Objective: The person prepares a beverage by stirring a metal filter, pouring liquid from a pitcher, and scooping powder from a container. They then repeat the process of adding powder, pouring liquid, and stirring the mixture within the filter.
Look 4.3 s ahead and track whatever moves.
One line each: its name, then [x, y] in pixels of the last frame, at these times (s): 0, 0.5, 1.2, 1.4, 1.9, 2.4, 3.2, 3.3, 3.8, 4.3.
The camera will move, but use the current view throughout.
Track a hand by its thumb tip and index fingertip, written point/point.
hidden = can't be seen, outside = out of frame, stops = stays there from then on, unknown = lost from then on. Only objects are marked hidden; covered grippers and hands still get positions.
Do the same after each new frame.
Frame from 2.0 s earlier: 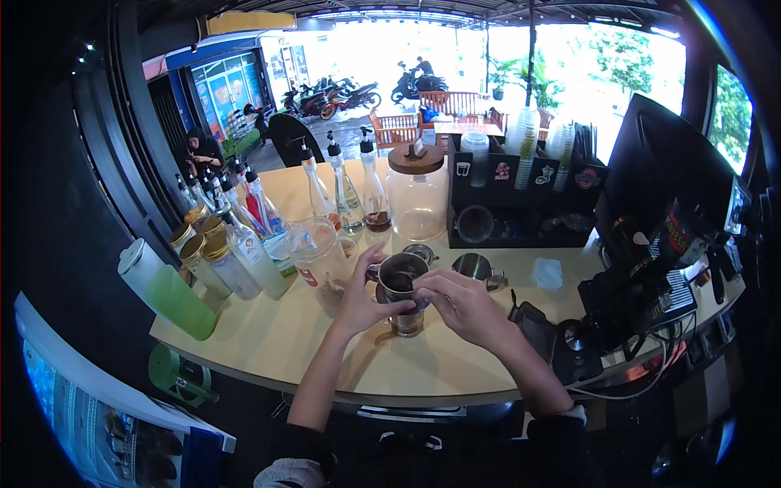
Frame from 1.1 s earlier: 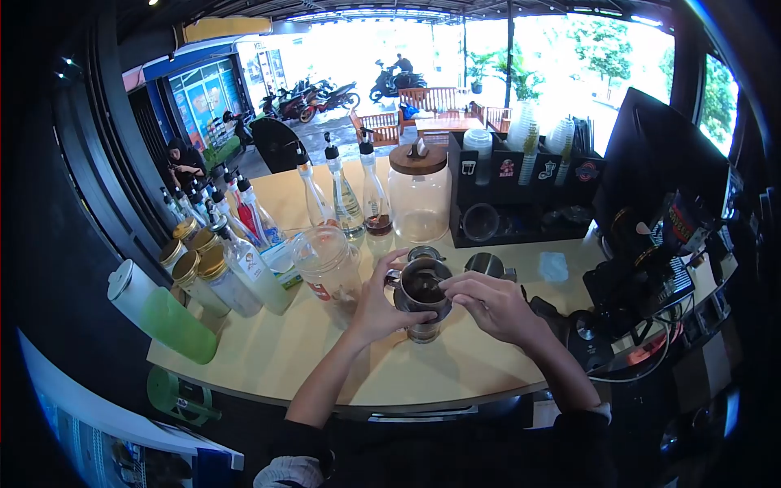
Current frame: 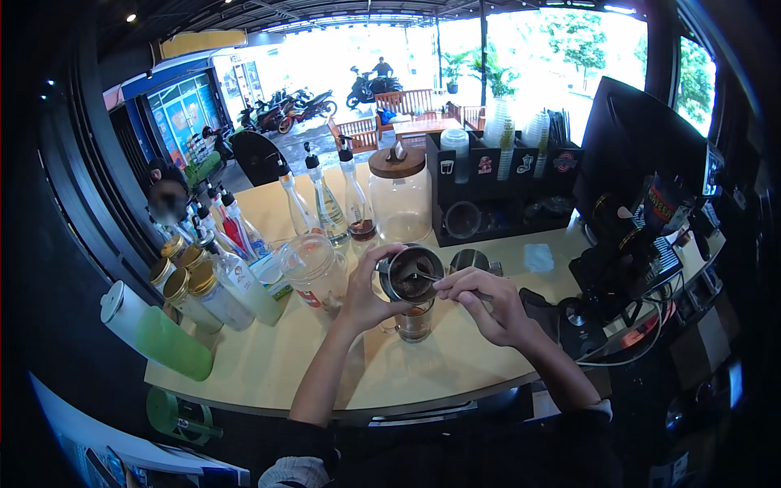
metal spoon: [426, 276] [492, 259] [438, 318] [440, 326] stops
stainless steel pitcher: [470, 262] [470, 262] [470, 262] [470, 262] [466, 274] [471, 248] [447, 230] [447, 231] [442, 235] [439, 237]
left hand: [417, 300]/[400, 244] [424, 303]/[388, 245] [421, 313]/[384, 254] [422, 313]/[384, 254] [422, 313]/[383, 253] [422, 314]/[385, 254] [419, 305]/[381, 239] [420, 305]/[385, 240] [421, 307]/[388, 241] [423, 309]/[390, 244]
right hand: [457, 293]/[449, 292] [540, 278]/[517, 279] [442, 335]/[434, 322] [444, 344]/[439, 326] [491, 266]/[491, 271] [498, 230]/[506, 238] [465, 211]/[483, 213] [463, 213]/[481, 214] [454, 223]/[473, 221] [449, 221]/[468, 221]

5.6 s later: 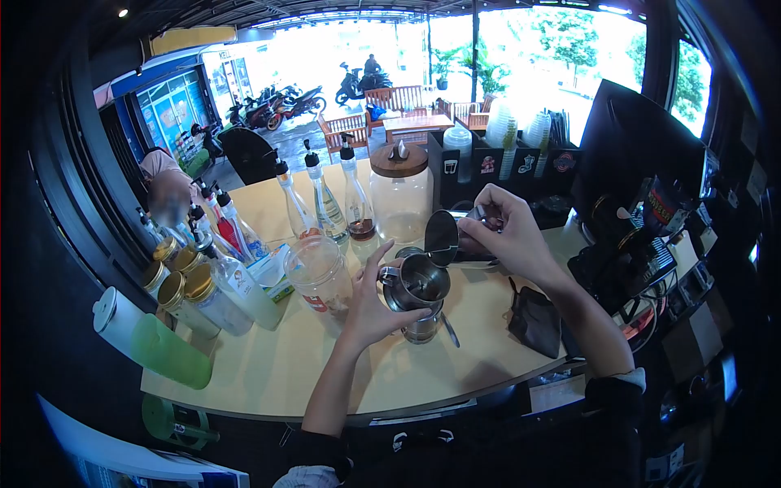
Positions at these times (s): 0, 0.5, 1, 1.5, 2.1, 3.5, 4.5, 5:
stainless steel pitcher: [459, 238] [465, 239] [465, 243] [459, 250] [471, 249] [477, 284] [481, 258] [473, 257]
right hand: [462, 219]/[482, 217] [465, 220]/[485, 218] [466, 223]/[487, 221] [463, 229]/[481, 226] [476, 230]/[494, 228] [497, 269]/[505, 277] [482, 238]/[499, 236] [471, 240]/[488, 233]

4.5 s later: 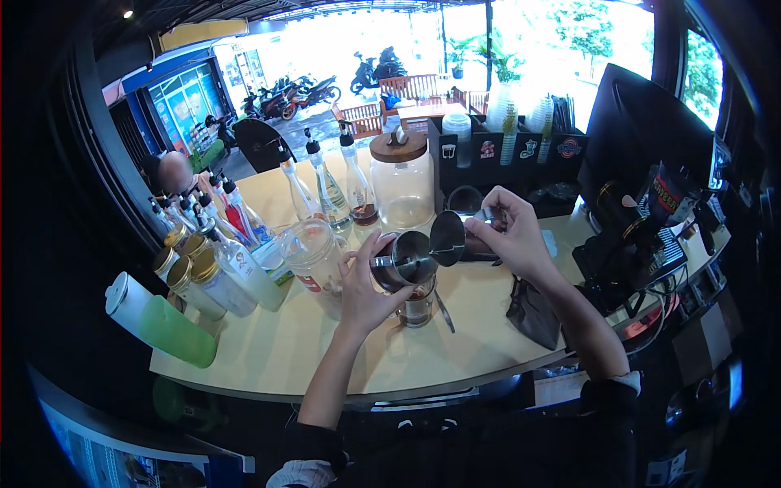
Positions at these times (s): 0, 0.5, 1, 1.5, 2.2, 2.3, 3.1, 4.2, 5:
stainless steel pitcher: [463, 239] [454, 237] [453, 229] [475, 230] [471, 270] [471, 270] [470, 274] [473, 281] [473, 281]
clear plastic powder container: [315, 265] [315, 265] [315, 265] [315, 265] [315, 265] [315, 265] [315, 265] [326, 274] [339, 290]
left hand: [414, 285]/[375, 226] [413, 288]/[376, 228] [414, 286]/[370, 228] [414, 281]/[364, 225] [410, 284]/[367, 230] [412, 285]/[368, 231] [419, 296]/[377, 233] [348, 308]/[320, 258] [349, 320]/[319, 266]
right hand: [467, 220]/[485, 218] [455, 221]/[472, 214] [457, 208]/[475, 207] [490, 205]/[500, 209] [489, 250]/[499, 256] [490, 253]/[498, 258] [495, 263]/[499, 266] [307, 263]/[309, 264] [346, 306]/[337, 293]

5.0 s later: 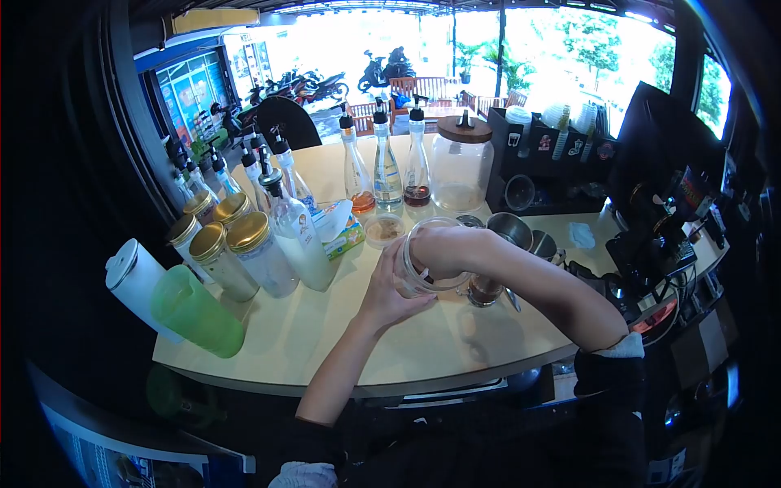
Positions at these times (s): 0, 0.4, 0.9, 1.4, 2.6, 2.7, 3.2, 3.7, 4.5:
clear plastic powder container: [427, 260] [425, 259] [427, 258] [424, 249] [403, 251] stops
translucent plastic scoop: [425, 273] [428, 269] [436, 267] [439, 249] [533, 205] [534, 207] [538, 211] [539, 212] [539, 222]
left hand: [432, 294]/[405, 233] [432, 293]/[404, 232] [433, 293]/[403, 234] [431, 290]/[397, 234] [434, 284]/[396, 241] [431, 284]/[393, 243] stops
right hand: [439, 276]/[424, 264] [445, 266]/[431, 262] [464, 250]/[447, 252] [475, 231]/[466, 228] [566, 207]/[561, 202] [567, 211]/[562, 207] [569, 218]/[565, 213] [569, 220]/[564, 214] [570, 228]/[567, 222]

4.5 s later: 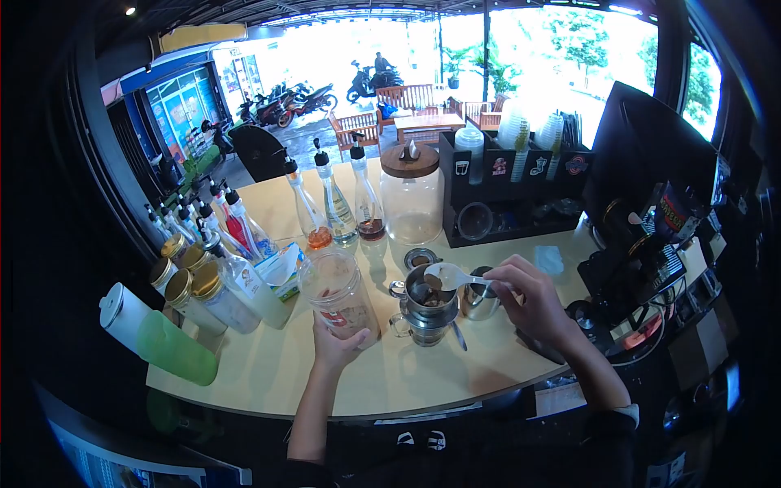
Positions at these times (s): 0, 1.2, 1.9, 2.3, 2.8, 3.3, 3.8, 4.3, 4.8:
stainless steel pitcher: [481, 296] [481, 296] [482, 291] [483, 289] [488, 252] [471, 249] [467, 252] stops
left hand: [367, 330]/[330, 290] [335, 324]/[290, 301] [426, 324]/[406, 274] [426, 325]/[409, 280] stops
right hand: [495, 283]/[490, 277] [367, 238]/[362, 232] [509, 294]/[511, 292] [507, 277]/[506, 284] [511, 232]/[518, 235] [480, 230]/[495, 224] [471, 232]/[488, 228] stops

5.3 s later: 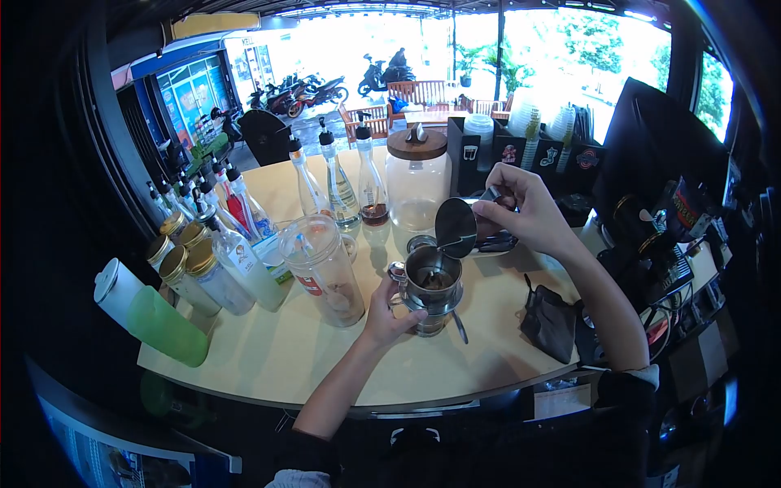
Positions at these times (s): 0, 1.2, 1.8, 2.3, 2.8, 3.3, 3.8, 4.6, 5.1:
stainless steel pitcher: [471, 228] [466, 221] [458, 223] [470, 235] [475, 232] [469, 233] [473, 228] [477, 223] [490, 268]
right hand: [477, 202]/[495, 200] [469, 198]/[490, 192] [459, 200]/[482, 195] [474, 210]/[492, 207] [481, 205]/[500, 204] [474, 209]/[490, 207] [477, 203]/[495, 201] [487, 196]/[502, 199] [510, 247]/[519, 252]

